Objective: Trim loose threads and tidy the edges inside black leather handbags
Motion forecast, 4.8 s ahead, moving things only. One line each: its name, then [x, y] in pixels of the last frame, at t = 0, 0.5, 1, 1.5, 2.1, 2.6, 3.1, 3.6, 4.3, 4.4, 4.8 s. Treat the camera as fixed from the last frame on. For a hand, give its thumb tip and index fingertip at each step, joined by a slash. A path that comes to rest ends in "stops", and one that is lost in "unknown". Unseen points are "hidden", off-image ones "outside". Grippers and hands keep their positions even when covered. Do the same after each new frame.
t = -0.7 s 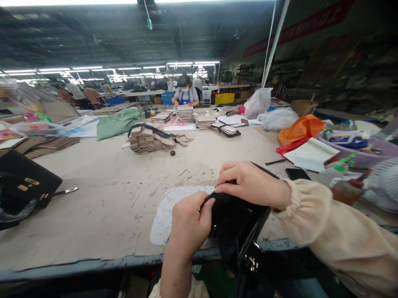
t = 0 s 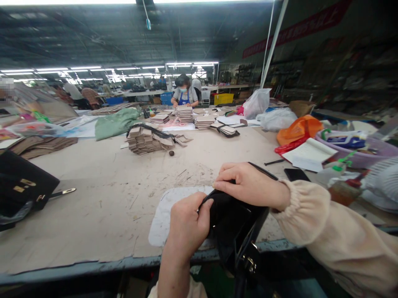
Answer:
right hand: [216, 185]/[217, 193] [231, 189]/[214, 195] [235, 195]/[218, 201] [236, 193]/[212, 190] [237, 197]/[219, 193] [234, 198]/[215, 196] [233, 198]/[213, 195] [233, 199]/[215, 196] [228, 197]/[222, 197] [228, 197]/[225, 197] [223, 186]/[230, 189]

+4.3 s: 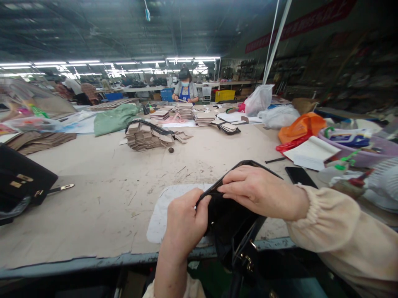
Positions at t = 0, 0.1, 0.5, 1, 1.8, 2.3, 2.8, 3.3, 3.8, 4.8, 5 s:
black leather handbag with gold hardware: [235, 223] [235, 223] [234, 219] [235, 216] [239, 219] [240, 222] [240, 222] [241, 221] [242, 220] [244, 221] [245, 222]
left hand: [206, 197]/[206, 207] [207, 198]/[205, 207] [207, 197]/[207, 206] [208, 197]/[208, 206] [213, 191]/[215, 190] [211, 188]/[210, 196] [210, 186]/[207, 189] [213, 188]/[208, 185] [213, 186]/[208, 186] [218, 192]/[216, 194] [222, 194]/[220, 196]
right hand: [228, 195]/[221, 195] [227, 195]/[225, 195] [223, 184]/[230, 187] [222, 183]/[231, 186] [221, 181]/[229, 184] [226, 181]/[230, 185] [227, 175]/[229, 180] [228, 175]/[230, 179] [229, 174]/[233, 179] [231, 175]/[235, 175] [233, 176]/[232, 177]

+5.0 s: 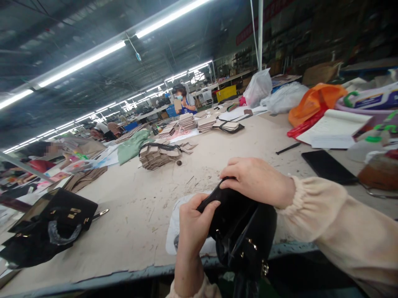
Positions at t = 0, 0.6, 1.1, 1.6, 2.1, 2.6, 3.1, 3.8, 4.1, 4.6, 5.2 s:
black leather handbag with gold hardware: [241, 227] [234, 253] [235, 252] [241, 249] [242, 246] [242, 246] [240, 241] [240, 238] [237, 280] [234, 288] [231, 268]
left hand: [216, 201]/[216, 203] [204, 212]/[208, 216] [204, 207]/[208, 214] [210, 204]/[212, 213] [211, 202]/[212, 213] [211, 203]/[212, 213] [210, 202]/[211, 212] [206, 203]/[208, 212] [190, 225]/[189, 234] [185, 225]/[181, 237] [197, 207]/[191, 224]
right hand: [223, 182]/[224, 182] [208, 201]/[210, 199] [219, 209]/[203, 203] [227, 202]/[214, 198] [233, 200]/[211, 196] [233, 201]/[211, 201] [222, 182]/[232, 187] [236, 188]/[244, 191] [231, 214]/[244, 216] [213, 207]/[220, 207] [216, 197]/[222, 198]

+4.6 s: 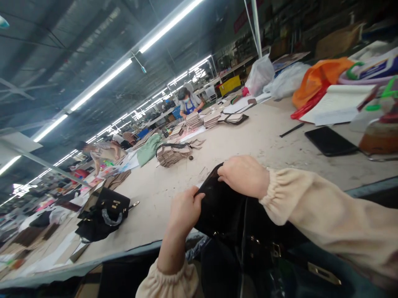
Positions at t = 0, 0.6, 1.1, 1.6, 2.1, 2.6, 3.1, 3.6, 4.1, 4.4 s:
black leather handbag with gold hardware: [239, 228] [237, 217] [236, 217] [237, 216] [238, 216] [237, 218] [239, 214] stops
left hand: [201, 194]/[199, 202] [208, 181]/[205, 193] [209, 182]/[205, 193] [210, 183]/[205, 194] [210, 182]/[206, 194] [219, 177]/[215, 184] stops
right hand: [220, 178]/[226, 179] [221, 172]/[227, 173] [222, 168]/[227, 170] [222, 167]/[227, 169] [221, 167]/[226, 169] [222, 165]/[227, 169] [229, 163]/[235, 164] [229, 162]/[234, 163] stops

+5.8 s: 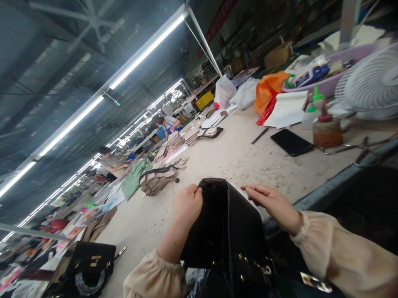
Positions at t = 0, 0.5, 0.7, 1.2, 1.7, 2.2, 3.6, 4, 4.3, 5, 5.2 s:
black leather handbag with gold hardware: [224, 240] [225, 244] [227, 244] [226, 240] [224, 238] [222, 237] [242, 287] [234, 287] [229, 273] [233, 261] [225, 236]
left hand: [199, 189]/[197, 199] [202, 189]/[199, 198] [203, 189]/[201, 196] [202, 189]/[202, 194] [202, 188]/[202, 195] [202, 186]/[202, 196] [208, 260]/[212, 234] [197, 274]/[207, 240] [209, 259]/[203, 230] unknown
right hand: [245, 189]/[239, 192] [250, 196]/[243, 192] [224, 194]/[221, 184] [207, 183]/[210, 182] [204, 179]/[209, 180] [205, 176]/[208, 179] outside/[252, 244] [241, 275]/[245, 223] outside/[237, 236] [268, 226]/[223, 199] [248, 194]/[224, 182]

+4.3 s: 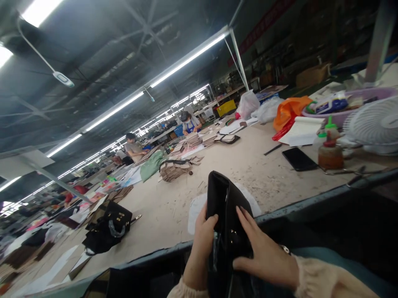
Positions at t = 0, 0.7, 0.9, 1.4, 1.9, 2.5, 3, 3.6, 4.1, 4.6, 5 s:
black leather handbag with gold hardware: [229, 227] [233, 219] [229, 210] [225, 198] [223, 196] stops
right hand: [236, 260]/[238, 209] [261, 203]/[233, 180] [252, 185]/[235, 174] [238, 184]/[229, 174] [227, 177]/[226, 177] [226, 174]/[225, 175] [226, 173]/[226, 174] [226, 172]/[226, 174] [223, 176]/[221, 171] [221, 174]/[225, 177] [218, 174]/[223, 177]

